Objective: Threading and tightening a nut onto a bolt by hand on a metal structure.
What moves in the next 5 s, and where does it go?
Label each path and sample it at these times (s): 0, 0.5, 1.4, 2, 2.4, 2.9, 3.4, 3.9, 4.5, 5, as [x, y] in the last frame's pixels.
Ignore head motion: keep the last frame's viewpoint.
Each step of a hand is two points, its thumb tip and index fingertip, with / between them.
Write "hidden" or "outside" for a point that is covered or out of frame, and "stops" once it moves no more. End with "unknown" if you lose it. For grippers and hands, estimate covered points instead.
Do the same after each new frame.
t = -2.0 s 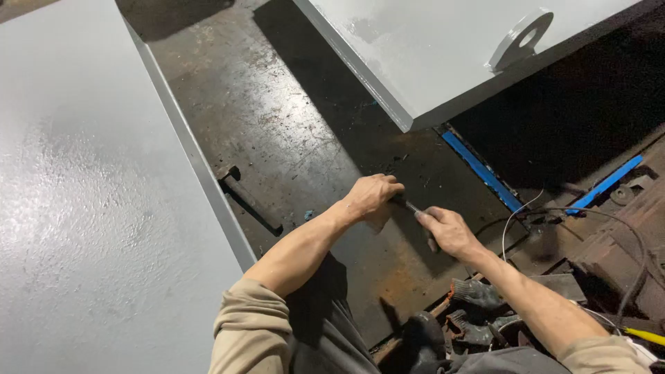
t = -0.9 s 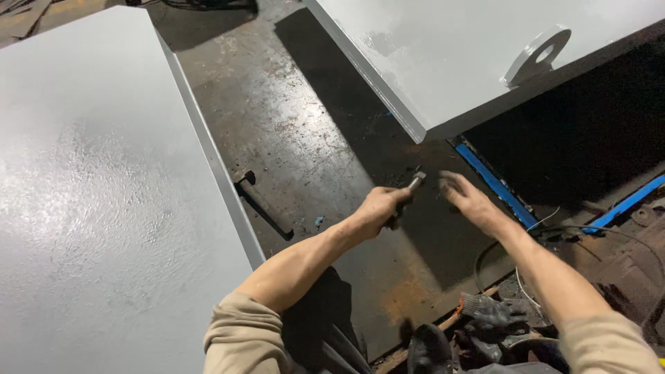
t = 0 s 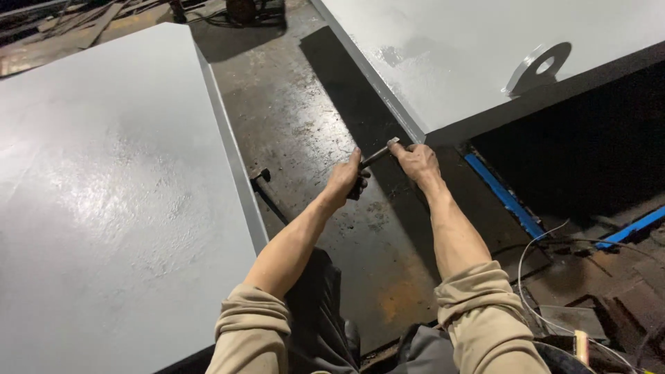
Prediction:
long steel hex-head bolt: [377, 154] [372, 138] [364, 150] [368, 141] [362, 146] [367, 138] [369, 141] [370, 146] [373, 151] [375, 156]
dark flat steel bar with welded nut: [409, 189] [401, 183] [397, 184] [390, 181] [391, 180] [387, 179] [392, 183] [394, 191] [398, 189] [399, 193]
left hand: [356, 150]/[367, 176] [360, 141]/[353, 143] [352, 153]/[354, 163] [354, 142]/[353, 141] [344, 139]/[349, 155] [352, 136]/[350, 135] [355, 140]/[352, 138] [363, 148]/[353, 137] [359, 152]/[357, 155] [361, 152]/[357, 158]
right hand: [389, 143]/[405, 155] [383, 127]/[390, 147] [374, 135]/[385, 152] [384, 130]/[388, 151] [376, 132]/[386, 154] [382, 127]/[382, 150] [387, 130]/[389, 155] [392, 134]/[394, 153] [391, 136]/[394, 156] [394, 142]/[398, 156]

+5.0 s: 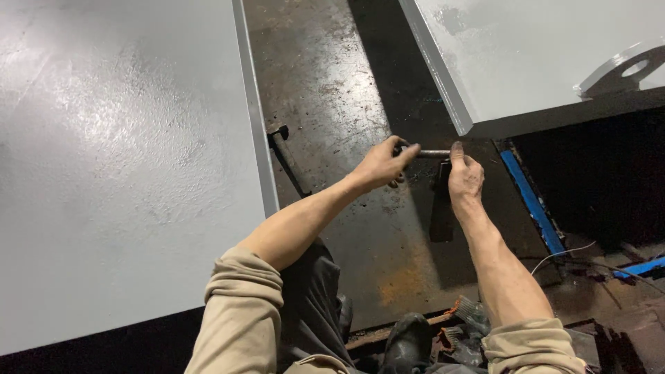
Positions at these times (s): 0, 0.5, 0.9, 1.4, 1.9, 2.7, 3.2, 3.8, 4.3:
long steel hex-head bolt: [429, 154] [433, 158] [433, 160] [434, 161] [435, 164] [435, 168] [439, 167] [434, 173] [426, 177]
dark flat steel bar with welded nut: [443, 203] [448, 204] [447, 204] [446, 207] [450, 210] [451, 213] [451, 212] [453, 217] [446, 221]
left hand: [417, 149]/[407, 152] [417, 151]/[411, 164] [418, 160]/[408, 158] [420, 153]/[411, 167] [418, 158]/[414, 172] [423, 172]/[413, 163] [431, 167]/[416, 164] [423, 180]/[411, 173] [416, 181]/[404, 172]
right hand: [457, 143]/[452, 159] [459, 145]/[457, 157] [456, 147]/[453, 161] [460, 149]/[460, 161] [460, 151]/[458, 162] [460, 154]/[458, 165] [463, 155]/[456, 167] [457, 161]/[458, 169] [444, 165]/[447, 176]

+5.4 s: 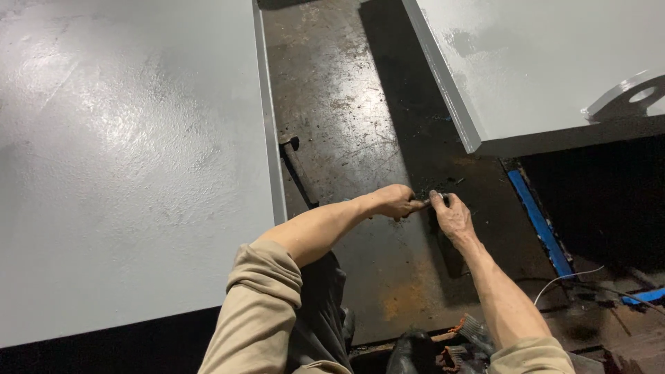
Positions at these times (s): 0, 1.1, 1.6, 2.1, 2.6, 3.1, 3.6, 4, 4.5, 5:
long steel hex-head bolt: [427, 201] [421, 204] [421, 204] [422, 206] [424, 210] [425, 206] [426, 207] [427, 204] [442, 192] [435, 186]
dark flat steel bar with welded nut: [448, 243] [442, 245] [441, 245] [445, 247] [441, 248] [438, 245] [438, 243] [430, 235] [443, 236] [406, 220]
left hand: [425, 208]/[406, 214] [416, 222]/[400, 219] [423, 218]/[403, 216] [421, 219]/[411, 219] [418, 225]/[409, 217] [421, 223]/[409, 210] [419, 224]/[407, 223] [416, 215]/[411, 209] [434, 211]/[413, 181] [412, 217]/[414, 202]
right hand: [433, 193]/[440, 200] [425, 198]/[432, 207] [426, 197]/[436, 201] [424, 201]/[435, 203] [424, 204]/[432, 213] [427, 202]/[434, 208] [426, 203]/[433, 210] [428, 204]/[434, 208] [458, 190]/[468, 198] [442, 181]/[443, 190]

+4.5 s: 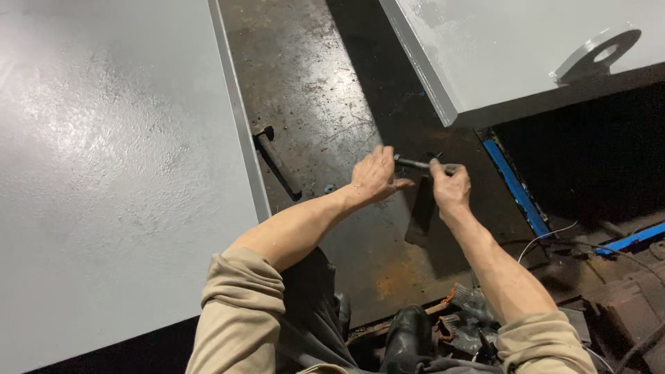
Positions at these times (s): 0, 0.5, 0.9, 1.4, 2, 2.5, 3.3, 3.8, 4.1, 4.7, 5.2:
long steel hex-head bolt: [418, 164] [410, 160] [413, 175] [409, 201] [407, 203] [409, 200] [407, 200] [407, 203] [407, 203] [405, 204] [409, 209]
dark flat steel bar with welded nut: [422, 209] [383, 197] [380, 194] [374, 200] [375, 200] [378, 200] [376, 199] [383, 202] [384, 202] stops
left hand: [411, 185]/[387, 156] [390, 193]/[390, 177] [388, 191]/[401, 183] [378, 201]/[391, 195] [378, 202]/[389, 197] [384, 199]/[389, 194] [379, 200]/[387, 196] [385, 202]/[390, 198] [387, 200]/[389, 198] [380, 212]/[387, 200] [381, 217]/[392, 202]
right hand: [433, 161]/[444, 168] [416, 155]/[418, 163] [428, 174]/[426, 163] [421, 184]/[419, 190] [423, 185]/[420, 188] [423, 181]/[421, 186] [418, 183]/[417, 189] [425, 187]/[422, 183] [424, 185]/[419, 181] stops

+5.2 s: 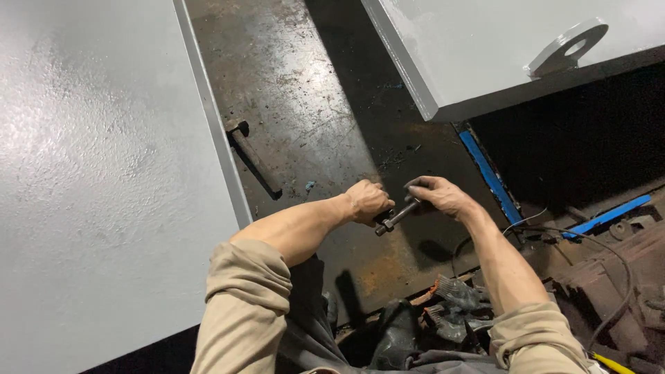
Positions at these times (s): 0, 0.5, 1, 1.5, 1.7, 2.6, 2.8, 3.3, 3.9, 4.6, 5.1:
long steel hex-head bolt: [399, 216] [400, 214] [404, 216] [413, 214] [410, 221] [408, 223] [407, 225] [404, 230] stops
dark flat steel bar with welded nut: [376, 214] [378, 213] [383, 218] [388, 219] [390, 223] [387, 224] stops
left hand: [371, 225]/[381, 209] [374, 219]/[382, 206] [371, 231]/[386, 215] [379, 226]/[388, 214] [379, 235]/[395, 218] [388, 241]/[392, 222] [389, 241]/[394, 222] [387, 245]/[388, 223] [385, 238]/[388, 222] [387, 239]/[386, 223] [385, 234]/[385, 222]
right hand: [411, 190]/[406, 189] [414, 196]/[411, 193] [419, 195]/[413, 187] [423, 185]/[422, 189] [423, 197]/[421, 195] [427, 207]/[421, 202] [424, 208]/[418, 207] [415, 204]/[412, 205] [416, 207]/[412, 209] [417, 206]/[415, 207] [418, 213]/[413, 213]

